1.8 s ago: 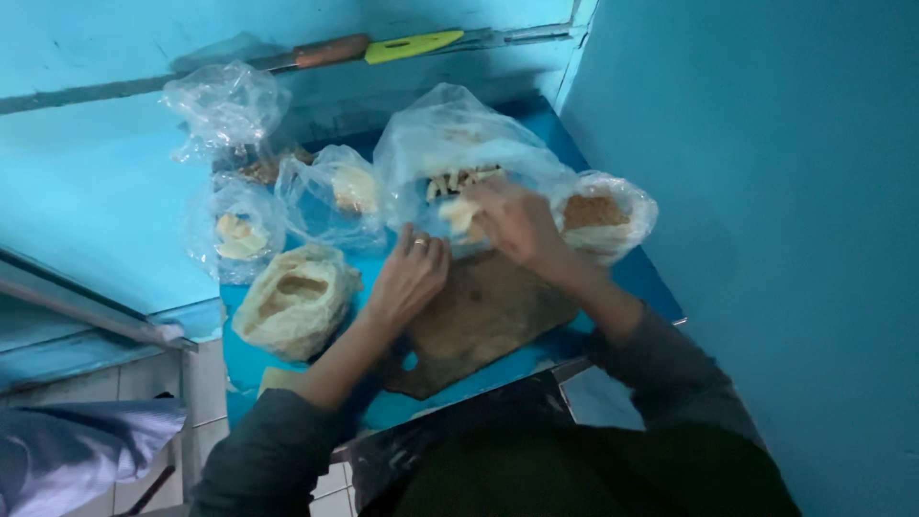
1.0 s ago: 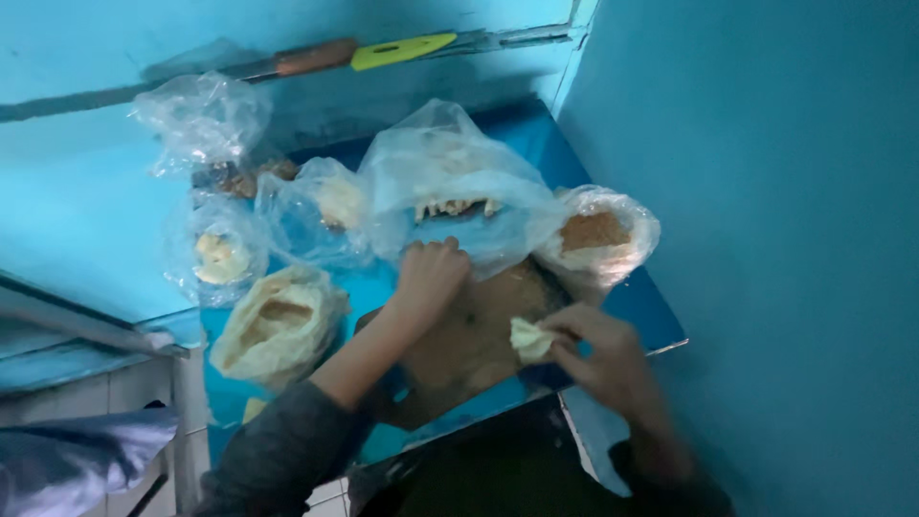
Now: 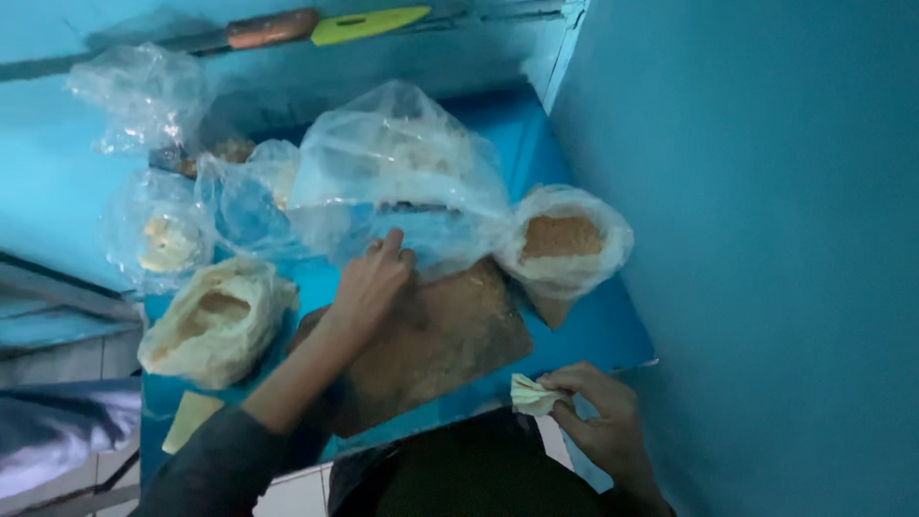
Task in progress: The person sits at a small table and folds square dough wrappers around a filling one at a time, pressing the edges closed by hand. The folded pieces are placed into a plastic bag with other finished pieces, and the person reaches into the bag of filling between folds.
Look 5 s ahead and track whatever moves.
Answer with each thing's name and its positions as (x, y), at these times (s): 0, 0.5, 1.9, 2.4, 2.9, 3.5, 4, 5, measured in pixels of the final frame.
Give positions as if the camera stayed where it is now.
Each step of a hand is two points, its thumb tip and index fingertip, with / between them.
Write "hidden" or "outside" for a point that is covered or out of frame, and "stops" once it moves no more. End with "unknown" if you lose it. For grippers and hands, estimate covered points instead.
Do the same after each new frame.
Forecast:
stack of square dough wrappers: (533, 395) (546, 404) (375, 377) (354, 355) (393, 356) stops
small rolled dough piece: hidden hidden (388, 378) (376, 346) (303, 378) (298, 379) (336, 373) (404, 367)
left hand: (400, 267)/(400, 262) (438, 173)/(435, 166) (376, 370)/(389, 335) (384, 368)/(381, 342) (294, 385)/(292, 371) (307, 382)/(300, 367) (326, 380)/(320, 363) (377, 381)/(363, 340)
right hand: (553, 401)/(547, 379) (563, 404)/(561, 381) (417, 367)/(396, 318) (393, 351)/(398, 306) (344, 279)/(289, 273) (360, 362)/(305, 379) (371, 369)/(326, 343) (399, 352)/(407, 313)

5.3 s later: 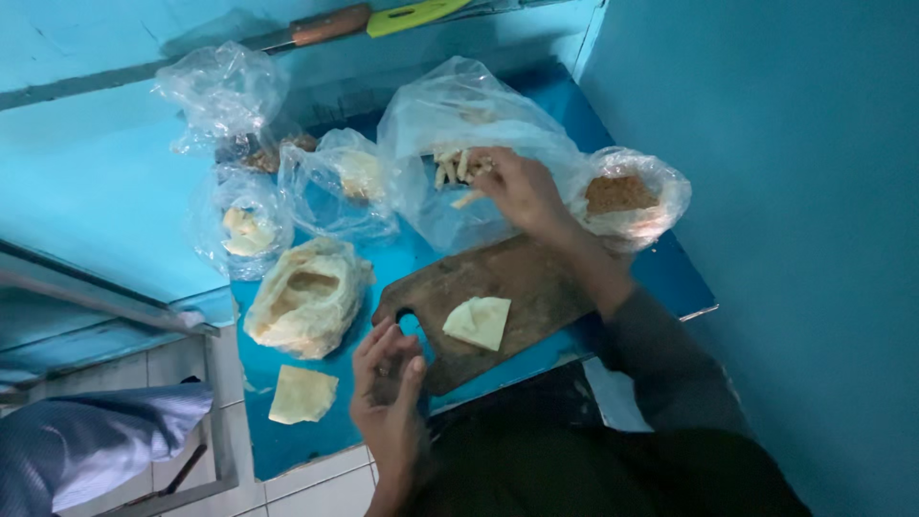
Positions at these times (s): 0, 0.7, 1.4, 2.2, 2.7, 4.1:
stack of square dough wrappers: (478, 322) (454, 339) (507, 266) (461, 321) (478, 326) (459, 324)
left hand: (421, 362)/(395, 330) (430, 374)/(418, 353) (414, 376)/(408, 357) (440, 335)/(442, 314) (453, 332)/(443, 301) (457, 341)/(460, 333)
right hand: (474, 179)/(469, 151) (464, 354)/(440, 308) (505, 289)/(496, 250) (489, 317)/(487, 262) (496, 336)/(499, 262) (487, 340)/(496, 288)

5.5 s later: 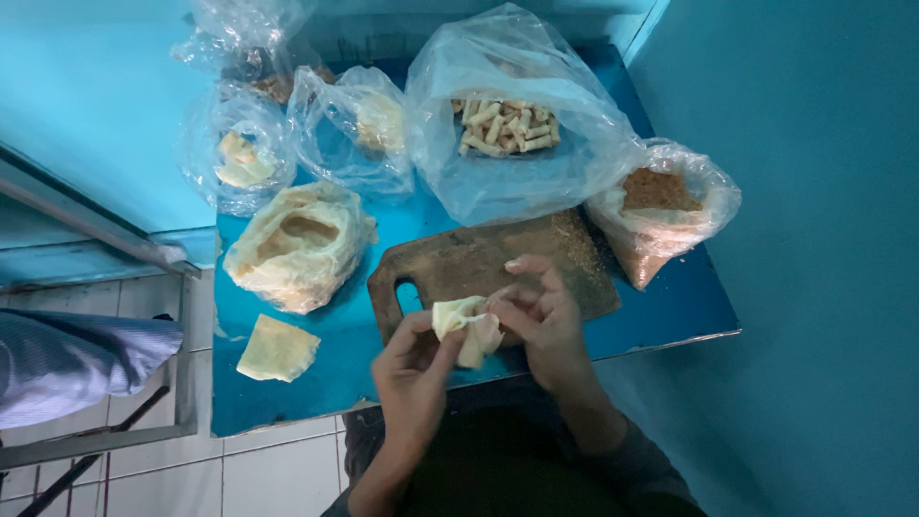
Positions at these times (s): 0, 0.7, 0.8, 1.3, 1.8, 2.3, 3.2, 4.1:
stack of square dough wrappers: (459, 319) (358, 326) (350, 331) (398, 334) (449, 330) (385, 348) (415, 341) (461, 353)
single thin dough wrapper: (482, 336) (545, 273) (528, 251) (475, 282) stops
single thin dough wrapper: hidden hidden hidden hidden hidden (527, 281) (483, 304) (480, 307)
left hand: (461, 332)/(455, 314) (340, 321)/(331, 306) (328, 331)/(322, 314) (384, 348)/(374, 333) (447, 351)/(444, 344) (351, 353)/(347, 351) (395, 357)/(393, 355) (457, 376)/(449, 358)
right hand: (495, 308)/(510, 264) (550, 258)/(558, 214) (534, 257)/(549, 225) (484, 308)/(479, 278) (471, 361)/(482, 312) (545, 273)/(547, 245) (497, 319)/(496, 280) (483, 373)/(502, 326)

